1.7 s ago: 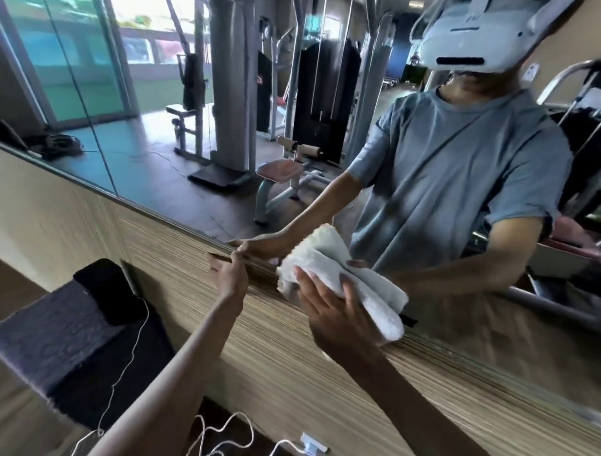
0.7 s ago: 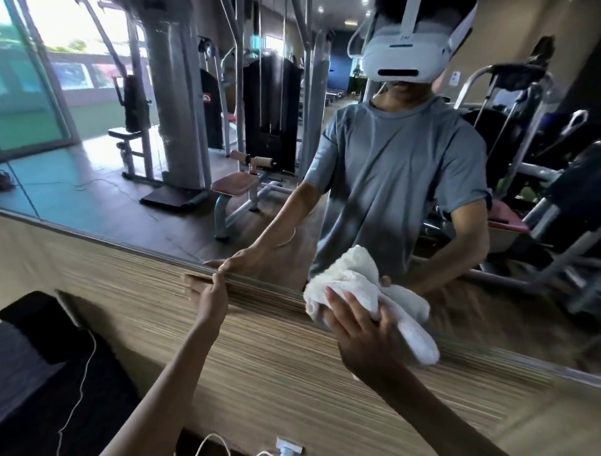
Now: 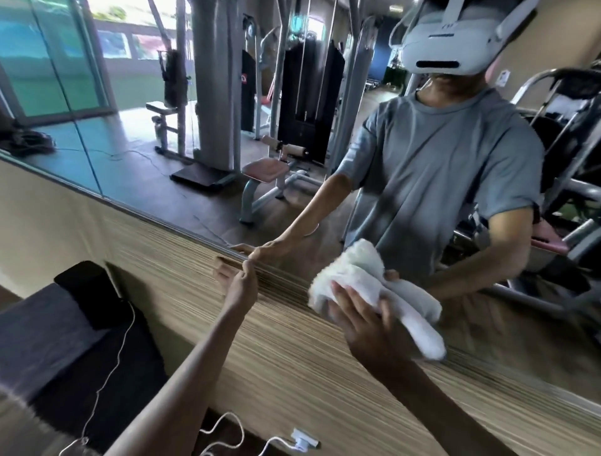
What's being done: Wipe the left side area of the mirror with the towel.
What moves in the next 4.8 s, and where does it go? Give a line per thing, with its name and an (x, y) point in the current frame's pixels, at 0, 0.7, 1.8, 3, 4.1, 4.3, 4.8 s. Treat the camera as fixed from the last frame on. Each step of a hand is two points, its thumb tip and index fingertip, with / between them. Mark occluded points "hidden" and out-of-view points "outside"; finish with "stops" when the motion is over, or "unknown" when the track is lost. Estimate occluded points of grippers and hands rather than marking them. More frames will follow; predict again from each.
white folded towel: (375, 303) (436, 331) (560, 382) outside outside outside outside
left hand: (244, 258)/(232, 271) (289, 279)/(253, 278) (437, 344)/(381, 322) (539, 328)/(556, 294) outside outside outside
right hand: (350, 314)/(336, 289) (412, 353)/(394, 318) (531, 393)/(518, 364) (580, 373)/outside outside outside outside

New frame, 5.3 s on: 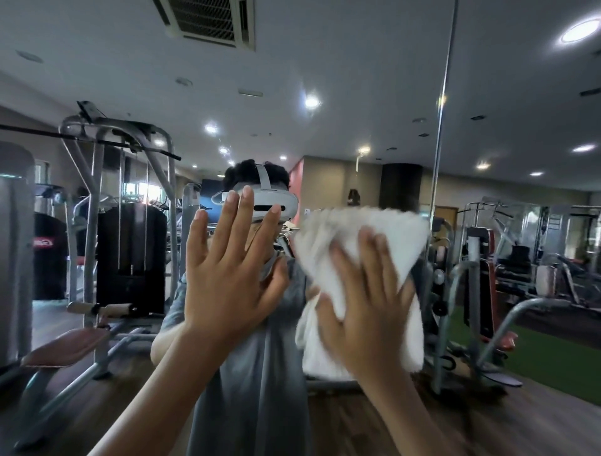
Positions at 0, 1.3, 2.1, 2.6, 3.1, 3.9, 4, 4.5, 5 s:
white folded towel: (361, 290) (402, 116) (358, 131) (405, 107) (425, 32) outside (395, 9) outside outside
left hand: (279, 255)/(268, 203) (280, 138)/(268, 82) (258, 135)/(232, 82) (288, 41)/(271, 9) outside outside outside outside outside
right hand: (324, 291)/(335, 242) (377, 101)/(382, 51) (332, 152)/(308, 105) (377, 127)/(352, 80) (402, 37)/outside outside (367, 5)/outside outside outside

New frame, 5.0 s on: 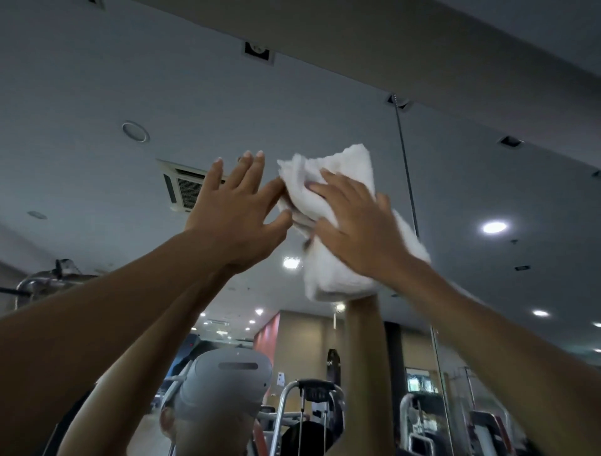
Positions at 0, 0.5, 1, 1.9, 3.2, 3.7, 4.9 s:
white folded towel: (347, 222) (359, 207) (355, 192) (326, 157) (323, 163) (240, 134) (241, 126)
left hand: (292, 208)/(287, 167) (292, 202)/(284, 173) (291, 189)/(282, 147) (287, 196)/(267, 151) (162, 190)/(183, 154) (108, 176)/(135, 125) (62, 170)/(69, 116)
right hand: (318, 216)/(308, 181) (342, 197)/(329, 167) (339, 189)/(327, 163) (298, 145)/(299, 123) (305, 143)/(297, 125) (212, 123)/(214, 106) (209, 100)/(217, 85)

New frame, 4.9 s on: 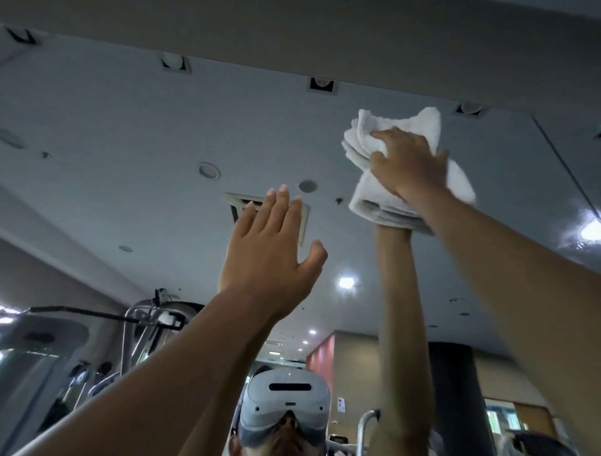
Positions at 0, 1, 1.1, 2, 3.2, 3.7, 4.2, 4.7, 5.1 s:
white folded towel: (406, 170) (288, 154) (272, 150) (216, 150) (123, 119) (117, 122) (99, 120) (85, 115) (36, 110)
left hand: (318, 237)/(293, 185) (132, 244)/(171, 213) (101, 236)/(143, 203) (49, 227)/(86, 184) outside outside outside outside outside
right hand: (379, 151)/(376, 134) (257, 137)/(254, 119) (238, 130)/(248, 114) (181, 137)/(178, 115) (84, 102)/(104, 90) (68, 104)/(92, 86) (51, 103)/(79, 87) (43, 98)/(69, 85) outside/(7, 81)

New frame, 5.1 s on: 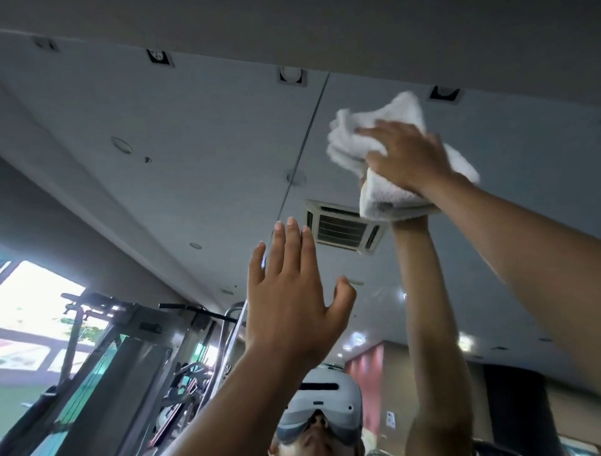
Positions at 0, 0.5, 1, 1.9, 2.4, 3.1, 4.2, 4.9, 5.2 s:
white folded towel: (396, 158) (368, 163) (388, 180) (405, 210) (511, 206) (507, 229) (571, 276) outside outside
left hand: (344, 274)/(305, 211) (331, 295)/(301, 241) (331, 297)/(299, 236) (349, 337)/(298, 275) (477, 319)/(387, 257) (527, 359)/(469, 282) (517, 370)/(459, 305) outside outside
right hand: (371, 153)/(357, 129) (337, 159)/(326, 135) (360, 178)/(340, 151) (384, 212)/(347, 191) (489, 203)/(450, 177) (473, 232)/(459, 193) (576, 305)/(494, 261) outside outside

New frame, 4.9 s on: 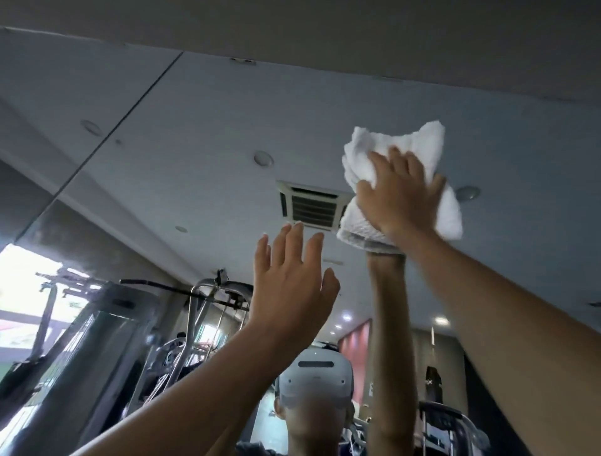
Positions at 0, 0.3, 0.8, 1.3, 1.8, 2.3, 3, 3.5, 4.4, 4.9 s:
white folded towel: (398, 187) (418, 194) (453, 195) (467, 207) (492, 204) (530, 199) (547, 241) (567, 262) outside outside
left hand: (329, 268)/(318, 228) (330, 291)/(314, 259) (369, 289)/(351, 244) (380, 295)/(362, 241) (370, 306)/(353, 258) (417, 303)/(380, 268) (516, 314)/(459, 253) (509, 320)/(466, 274) (580, 319)/(527, 257) outside
right hand: (366, 181)/(372, 153) (393, 199)/(373, 168) (428, 194)/(414, 162) (447, 212)/(424, 179) (467, 200)/(457, 169) (495, 194)/(492, 162) (525, 258)/(495, 216) (557, 286)/(511, 242) outside/(585, 235) outside

